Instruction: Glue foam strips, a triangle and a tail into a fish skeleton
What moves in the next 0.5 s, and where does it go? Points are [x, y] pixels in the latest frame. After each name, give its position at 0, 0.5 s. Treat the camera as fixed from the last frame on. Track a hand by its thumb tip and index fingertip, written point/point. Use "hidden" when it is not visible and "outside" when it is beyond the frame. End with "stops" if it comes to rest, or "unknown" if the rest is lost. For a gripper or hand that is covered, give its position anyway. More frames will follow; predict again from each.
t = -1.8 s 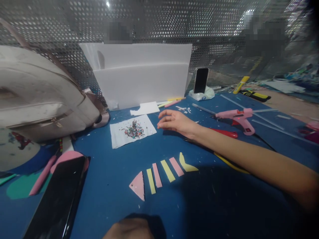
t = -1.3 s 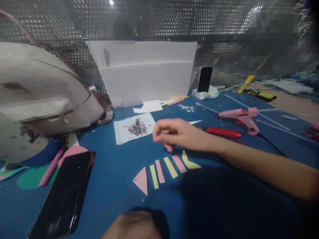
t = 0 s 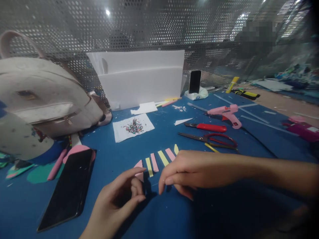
left hand: [144, 191]/[146, 172] [144, 190]/[151, 193]
right hand: [167, 182]/[159, 199] [171, 176]/[162, 189]

